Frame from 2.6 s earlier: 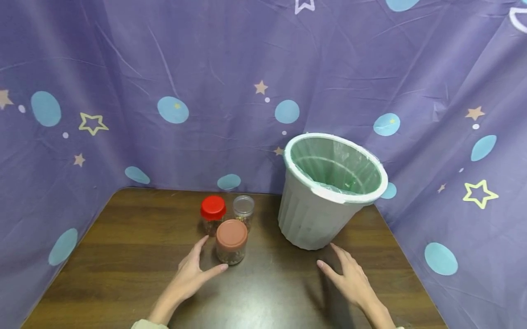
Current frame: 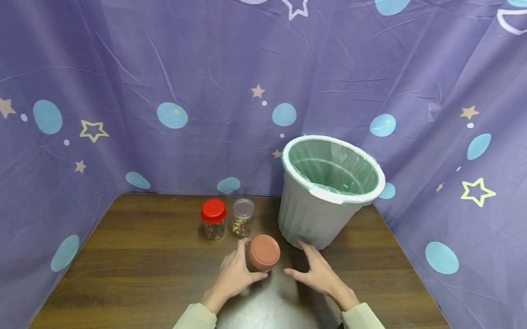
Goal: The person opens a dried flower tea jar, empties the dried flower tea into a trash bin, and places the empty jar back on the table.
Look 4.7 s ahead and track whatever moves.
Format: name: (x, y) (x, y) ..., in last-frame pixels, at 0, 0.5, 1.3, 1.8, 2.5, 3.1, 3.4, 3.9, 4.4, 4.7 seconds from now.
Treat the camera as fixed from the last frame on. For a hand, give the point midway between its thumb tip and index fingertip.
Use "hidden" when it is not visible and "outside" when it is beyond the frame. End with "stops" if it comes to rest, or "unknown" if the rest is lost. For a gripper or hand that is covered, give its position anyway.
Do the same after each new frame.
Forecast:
clear jar of dried flower tea: (259, 261) (265, 263) (269, 264) stops
terracotta-colored jar lid: (264, 251) (278, 257) (283, 257) (284, 254) stops
left hand: (253, 257) (264, 262) (271, 264) stops
right hand: (287, 254) (279, 254) (272, 251) stops

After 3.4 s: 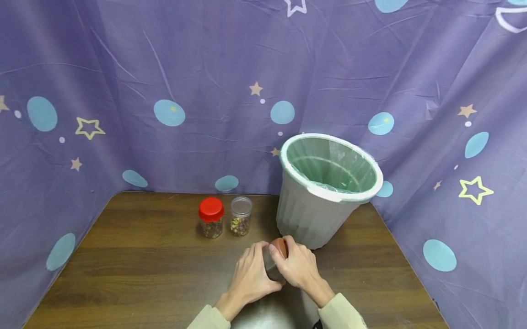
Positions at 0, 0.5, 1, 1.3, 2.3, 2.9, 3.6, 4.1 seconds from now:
right hand: (270, 245) (268, 245) (270, 246) (268, 246) (272, 244) (267, 246) (264, 249) (268, 233)

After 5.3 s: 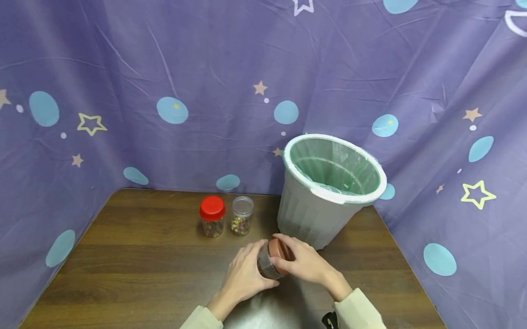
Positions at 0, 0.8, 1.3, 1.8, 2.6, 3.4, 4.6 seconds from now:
right hand: (266, 246) (273, 241) (273, 245) (269, 250) (277, 243) (273, 250) (273, 247)

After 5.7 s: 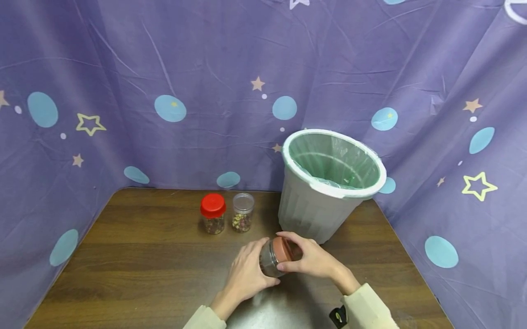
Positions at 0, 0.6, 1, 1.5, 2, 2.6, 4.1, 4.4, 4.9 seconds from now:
terracotta-colored jar lid: (283, 251) (288, 249) (293, 249) (300, 249) (304, 251) (315, 257) (320, 264) (317, 266) (316, 269)
right hand: (271, 250) (277, 245) (283, 245) (290, 247) (294, 249) (304, 256) (310, 263) (309, 264) (307, 269)

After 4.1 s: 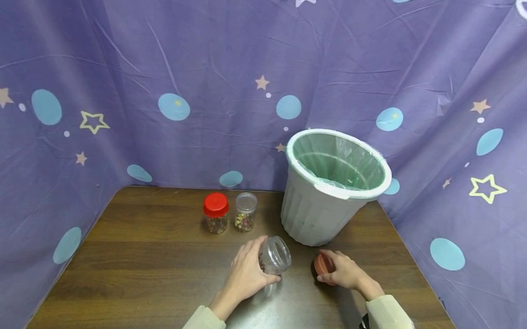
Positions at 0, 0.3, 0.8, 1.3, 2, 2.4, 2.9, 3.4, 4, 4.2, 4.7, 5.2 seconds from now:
clear jar of dried flower tea: (273, 256) (274, 256) (273, 256) (272, 254) (272, 254) (270, 251) (267, 250) (263, 242) (258, 234) (257, 232) (254, 223) (255, 214)
terracotta-colored jar lid: (323, 265) (320, 267) (319, 270) (320, 274) (321, 275) (321, 275) (323, 274) (328, 274) stops
left hand: (267, 256) (268, 257) (266, 257) (265, 255) (266, 255) (264, 253) (261, 251) (257, 244) (252, 235) (252, 232) (250, 224) (250, 215)
right hand: (313, 264) (311, 265) (310, 270) (311, 275) (312, 277) (311, 276) (311, 272) (326, 254) (359, 221) (366, 213) (384, 192) (393, 169)

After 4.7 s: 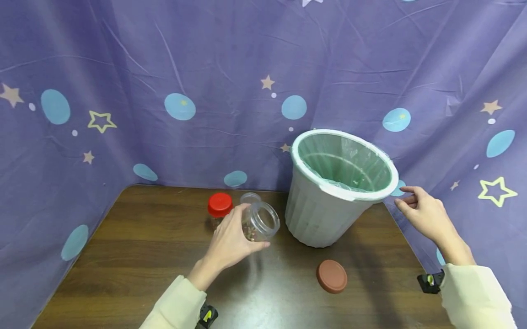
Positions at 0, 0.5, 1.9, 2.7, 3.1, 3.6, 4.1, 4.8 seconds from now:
clear jar of dried flower tea: (259, 223) (260, 214) (258, 202) (267, 163) (277, 151) (285, 147) (290, 146) (294, 147)
left hand: (254, 224) (254, 215) (253, 203) (261, 164) (269, 155) (278, 148) stops
right hand: (391, 193) (400, 171) (383, 176) (384, 177) (383, 179) stops

